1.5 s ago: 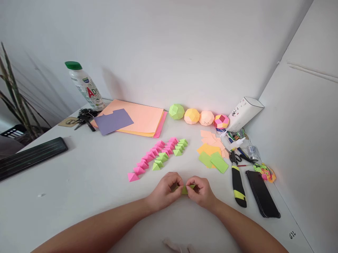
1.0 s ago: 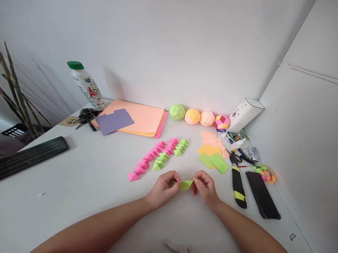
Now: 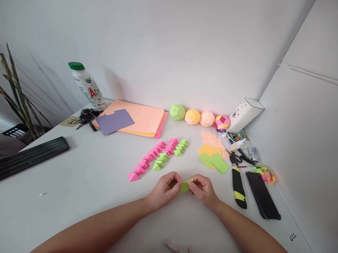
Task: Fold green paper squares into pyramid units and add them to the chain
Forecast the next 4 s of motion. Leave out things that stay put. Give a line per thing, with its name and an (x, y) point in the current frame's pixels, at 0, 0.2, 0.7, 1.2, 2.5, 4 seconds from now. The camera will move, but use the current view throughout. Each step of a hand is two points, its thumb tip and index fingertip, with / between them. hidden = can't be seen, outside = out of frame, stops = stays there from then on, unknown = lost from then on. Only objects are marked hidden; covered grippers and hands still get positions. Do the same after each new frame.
green folded paper piece: (185, 186) (184, 187) (185, 193) (185, 192) (184, 183) (185, 186)
left hand: (182, 184)/(179, 186) (182, 179)/(179, 186) (185, 186)/(183, 189) (185, 190)/(183, 188) (185, 185)/(190, 182) (186, 184)/(184, 185)
right hand: (189, 182)/(189, 188) (189, 182)/(189, 186) (188, 183)/(186, 183) (187, 183)/(185, 181) (188, 184)/(191, 184) (190, 181)/(190, 185)

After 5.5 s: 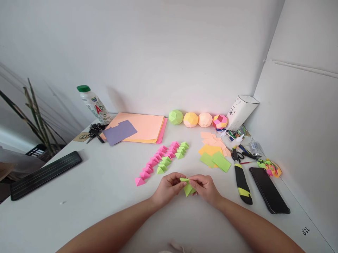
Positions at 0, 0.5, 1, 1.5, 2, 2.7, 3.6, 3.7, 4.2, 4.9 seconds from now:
left hand: (188, 182)/(186, 180) (187, 181)/(184, 183) (184, 178)/(181, 183) (188, 183)/(185, 186) (187, 183)/(184, 188) (187, 183)/(185, 187) (185, 186)/(186, 188) (184, 186)/(186, 189) (184, 188)/(184, 190) (181, 181)/(181, 185)
right hand: (191, 181)/(186, 183) (189, 183)/(186, 186) (190, 181)/(188, 185) (189, 183)/(188, 189) (189, 183)/(186, 186) (190, 183)/(188, 187) (190, 182)/(190, 187) (190, 182)/(190, 187) (190, 182)/(191, 188) (192, 179)/(192, 184)

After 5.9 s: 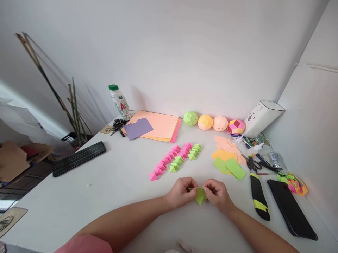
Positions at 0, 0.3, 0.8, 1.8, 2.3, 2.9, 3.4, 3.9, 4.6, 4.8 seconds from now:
green folded paper piece: (200, 195) (201, 190) (201, 190) (201, 185) (200, 185) (198, 187) (196, 189) stops
left hand: (197, 192)/(196, 193) (196, 186)/(194, 187) (197, 183)/(193, 186) (197, 176)/(194, 179) (197, 179)/(195, 177) (197, 183)/(198, 177) (197, 181)/(197, 177) (200, 187)/(201, 180) stops
right hand: (204, 188)/(206, 193) (208, 182)/(209, 186) (206, 182)/(207, 188) (206, 179)/(206, 180) (206, 179)/(206, 184) (203, 185)/(201, 179) (202, 186)/(199, 183) stops

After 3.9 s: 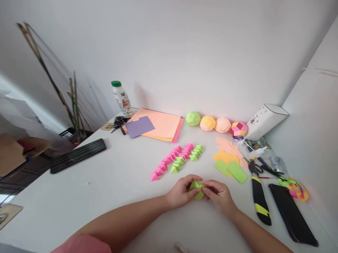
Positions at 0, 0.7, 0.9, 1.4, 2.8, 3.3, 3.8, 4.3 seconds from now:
left hand: (202, 190)/(203, 182) (203, 191)/(202, 182) (203, 191)/(202, 182) (203, 192)/(202, 184) (202, 191)/(202, 192) (201, 188)/(199, 190) (201, 190)/(203, 191) (200, 191)/(204, 190)
right hand: (203, 189)/(200, 185) (203, 190)/(200, 186) (203, 190)/(200, 187) (203, 189)/(201, 192) (203, 191)/(201, 189) (202, 194)/(203, 190) (204, 192)/(205, 194) (202, 191)/(203, 187)

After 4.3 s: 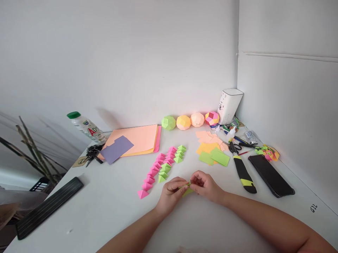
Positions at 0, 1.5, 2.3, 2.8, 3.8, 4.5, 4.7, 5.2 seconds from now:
left hand: (188, 187)/(191, 185) (188, 186)/(191, 189) (188, 185)/(177, 195) (188, 186)/(182, 194) (187, 185)/(187, 187) (186, 184)/(184, 187) (185, 182)/(183, 186) (188, 186)/(184, 184)
right hand: (190, 186)/(191, 182) (189, 188)/(192, 191) (190, 189)/(194, 191) (190, 189)/(195, 190) (189, 187)/(195, 190) (190, 183)/(190, 185) (190, 186)/(186, 181) (191, 182)/(190, 182)

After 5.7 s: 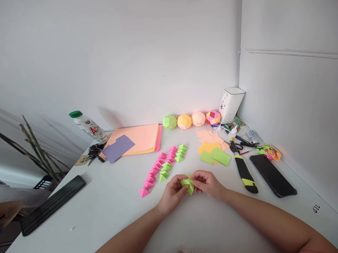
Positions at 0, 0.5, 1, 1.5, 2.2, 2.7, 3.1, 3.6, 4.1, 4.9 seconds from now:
left hand: (189, 185)/(188, 180) (189, 185)/(189, 181) (190, 185)/(188, 180) (189, 184)/(189, 181) (189, 185)/(188, 185) (188, 186)/(192, 185) (188, 187)/(192, 186) (190, 187)/(190, 188) (189, 186)/(192, 188) (189, 185)/(184, 189)
right hand: (192, 182)/(191, 182) (191, 183)/(190, 183) (191, 184)/(189, 184) (191, 189)/(187, 184) (192, 186)/(192, 190) (191, 185)/(191, 188) (191, 185)/(192, 188) (191, 187)/(193, 191) (191, 188)/(193, 189) (191, 187)/(196, 189)

